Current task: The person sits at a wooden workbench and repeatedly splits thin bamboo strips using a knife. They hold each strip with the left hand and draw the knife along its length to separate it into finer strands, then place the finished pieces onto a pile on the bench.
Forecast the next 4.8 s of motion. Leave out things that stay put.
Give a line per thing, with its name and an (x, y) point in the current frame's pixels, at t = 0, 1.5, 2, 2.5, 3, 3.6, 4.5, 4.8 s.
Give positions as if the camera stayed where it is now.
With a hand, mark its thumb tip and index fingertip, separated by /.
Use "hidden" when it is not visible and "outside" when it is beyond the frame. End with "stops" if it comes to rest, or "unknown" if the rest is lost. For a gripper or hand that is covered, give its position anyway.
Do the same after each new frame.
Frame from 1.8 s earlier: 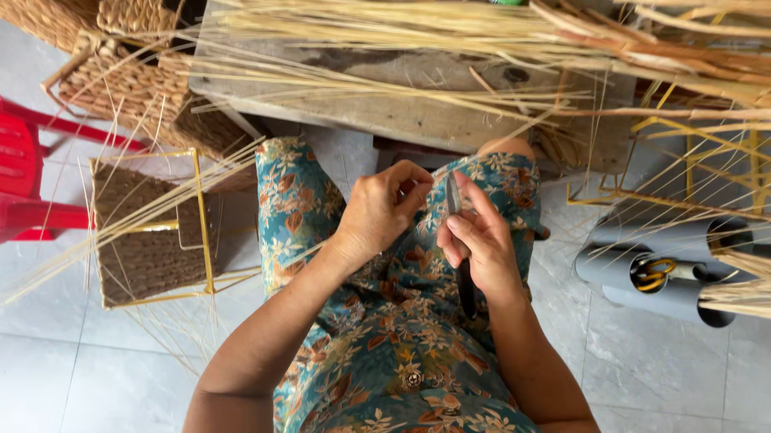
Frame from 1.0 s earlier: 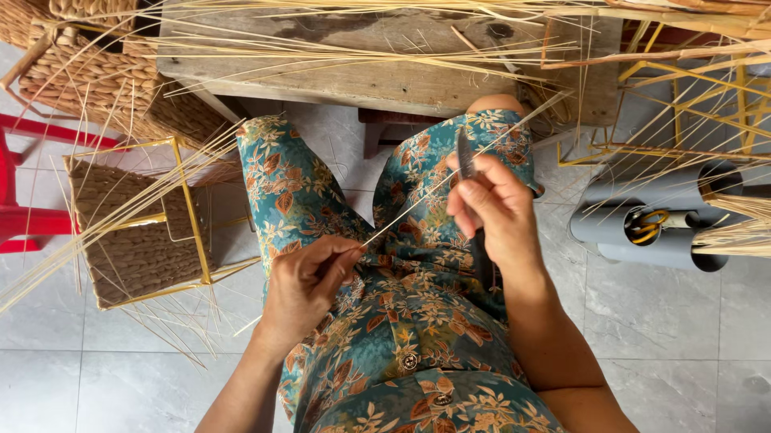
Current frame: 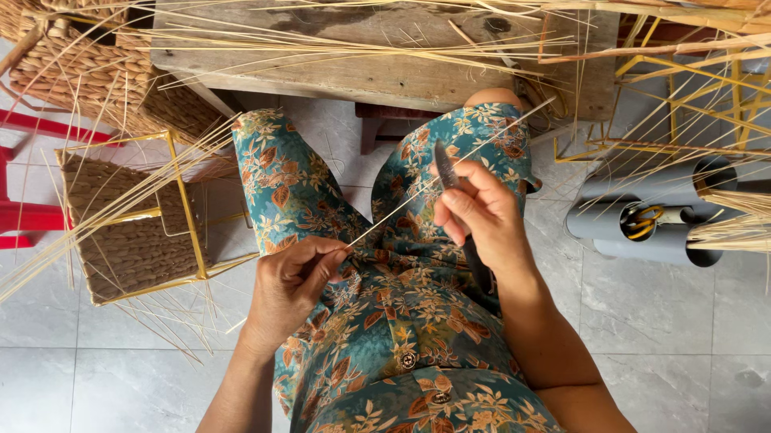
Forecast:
black-handled knife: (463, 219) (521, 201) (441, 248) (438, 226) (451, 224) (470, 204) (423, 227) (475, 189)
thin bamboo strip: (393, 213) (385, 231) (294, 162) (426, 170) (419, 183) (395, 214) (380, 212) (383, 220)
left hand: (340, 255)/(345, 252) (333, 263)/(338, 260) (306, 200)/(314, 188) (382, 211)/(385, 195) (366, 224)/(367, 211) (358, 252)/(361, 245) (341, 256)/(348, 251) (334, 269)/(342, 264)
right hand: (448, 192)/(437, 173) (525, 159)/(518, 143) (432, 224)/(408, 212) (433, 196)/(415, 168) (438, 196)/(422, 168) (462, 171)/(450, 160) (406, 207)/(392, 183) (466, 157)/(457, 140)

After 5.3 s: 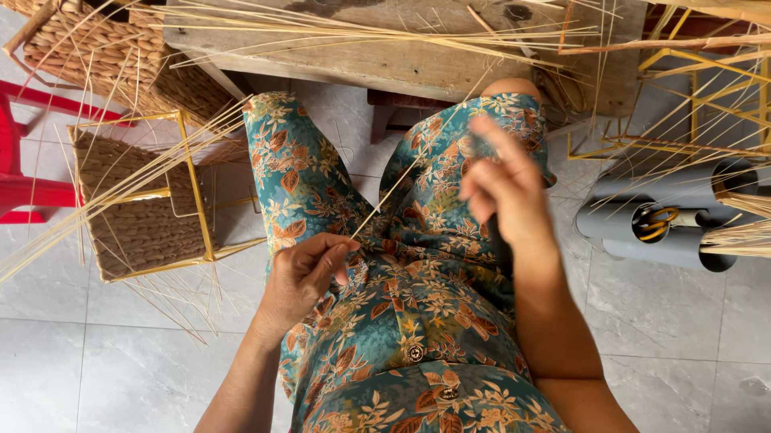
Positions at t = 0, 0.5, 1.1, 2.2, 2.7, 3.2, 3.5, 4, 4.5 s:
black-handled knife: (488, 198) (470, 191) (461, 201) (485, 187) (428, 174) (418, 162) (412, 175) (386, 182) (418, 163)
thin bamboo strip: (383, 202) (389, 213) (366, 211) (63, 182) hidden hidden hidden hidden hidden
left hand: (344, 248)/(355, 247) (345, 257)/(355, 259) (336, 248)/(347, 243) (86, 198)/(89, 192) (188, 170)/(181, 151) (422, 191)/(419, 185) (406, 204)/(406, 199) (387, 191)/(389, 189) (331, 41)/(330, 36)
right hand: (479, 167)/(476, 128) (463, 159)/(452, 140) (450, 179)/(443, 137) (483, 141)/(471, 132) (411, 147)/(400, 122) (409, 133)/(404, 129) (421, 117)/(417, 126) (378, 171)/(374, 156) (416, 139)/(406, 133)

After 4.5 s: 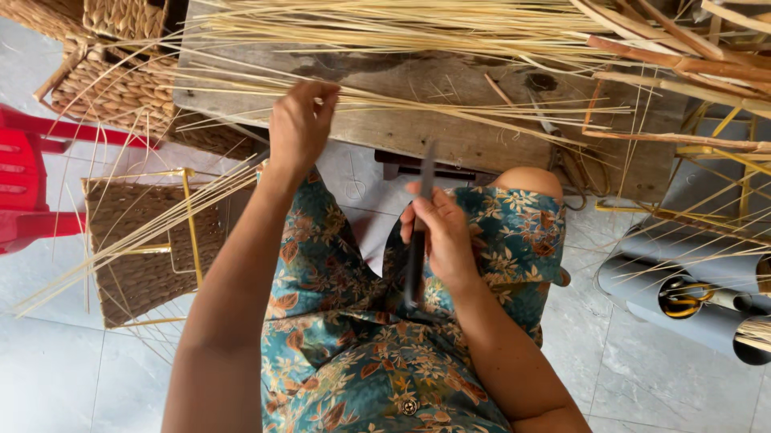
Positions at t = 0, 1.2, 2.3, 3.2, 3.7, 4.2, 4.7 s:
black-handled knife: (420, 224) (413, 219) (417, 215) (412, 258) (455, 271) (407, 294) (535, 261)
thin bamboo strip: hidden hidden hidden (370, 243) (368, 273) (342, 288) (307, 302)
left hand: (337, 96)/(336, 91) (331, 29)/(325, 37) outside/(257, 7) (318, 297)/(322, 280) (324, 308)/(333, 298) (325, 305)/(333, 296) (297, 317)/(305, 307)
right hand: (419, 200)/(410, 191) (400, 193)/(389, 189) (413, 186)/(395, 180) (397, 239)/(385, 211) (450, 246)/(440, 217) (412, 281)/(408, 238) (533, 227)/(545, 191)

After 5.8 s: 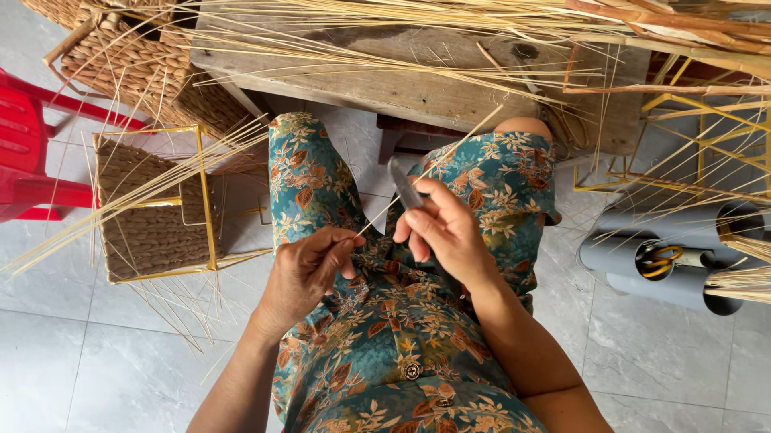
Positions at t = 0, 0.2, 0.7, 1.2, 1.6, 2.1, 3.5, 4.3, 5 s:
black-handled knife: (424, 223) (478, 198) (405, 234) (475, 199) (464, 222) (431, 226) (428, 231) (433, 233) (449, 222)
thin bamboo strip: (364, 230) (365, 225) (374, 216) (363, 221) (361, 210) (371, 206) (380, 197) (162, 198) (433, 173)
left hand: (346, 245)/(358, 242) (334, 248)/(345, 246) (356, 225)/(368, 221) (337, 236)/(346, 236) (346, 222)/(353, 221) (353, 220)/(358, 216) (358, 217)/(369, 217) (55, 206)/(73, 202) (375, 242)/(379, 223)
right hand: (416, 212)/(407, 184) (478, 171)/(472, 147) (397, 224)/(388, 187) (473, 173)/(470, 150) (459, 207)/(476, 145) (423, 216)/(416, 172) (419, 223)/(421, 159) (426, 232)/(407, 195) (439, 201)/(426, 167)

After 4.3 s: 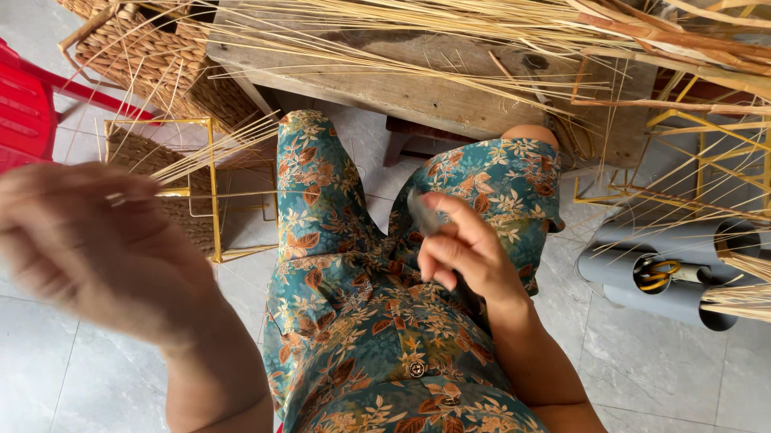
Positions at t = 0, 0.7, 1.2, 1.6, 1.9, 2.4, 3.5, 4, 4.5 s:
black-handled knife: (441, 241) (457, 231) (418, 241) (468, 207) (525, 176) (441, 230) hidden (486, 168) hidden
thin bamboo strip: (181, 195) (444, 181) (432, 190) (387, 214) (350, 235) (398, 223) (367, 250) (416, 219) (374, 239)
left hand: (78, 198)/(94, 195) (384, 247)/(389, 229) (380, 230)/(385, 219) (339, 257)/(346, 244) (312, 263)/(317, 247) (382, 240)/(391, 232) (356, 264)/(372, 255) (411, 230)/(423, 217) (361, 252)/(375, 244)
right hand: (434, 239)/(416, 202) (448, 209)/(437, 175) (408, 229)/(400, 201) (459, 182)/(454, 161) (529, 142)/(533, 120) (429, 220)/(415, 179) unknown

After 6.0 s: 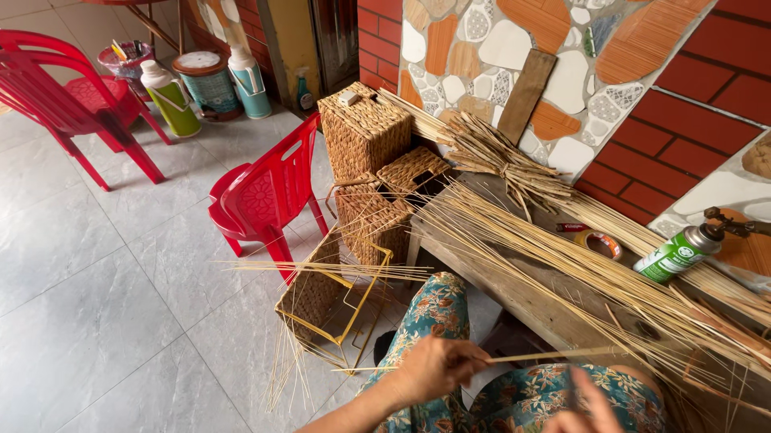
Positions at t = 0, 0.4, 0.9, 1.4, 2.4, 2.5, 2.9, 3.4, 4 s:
black-handled knife: hidden (569, 422) outside (544, 397) (538, 394) (555, 396) outside (541, 394) outside
thin bamboo strip: (496, 360) (529, 367) (505, 362) (557, 359) (543, 357) (534, 362) (510, 366) (541, 363) (475, 337)
left hand: (479, 365)/(486, 360) (482, 371)/(490, 366) (452, 351)/(460, 346) (495, 360)/(504, 355) (484, 360)/(492, 355) (483, 361)/(490, 356) (453, 359)/(461, 355) (479, 364)/(486, 368) (444, 345)/(450, 344)

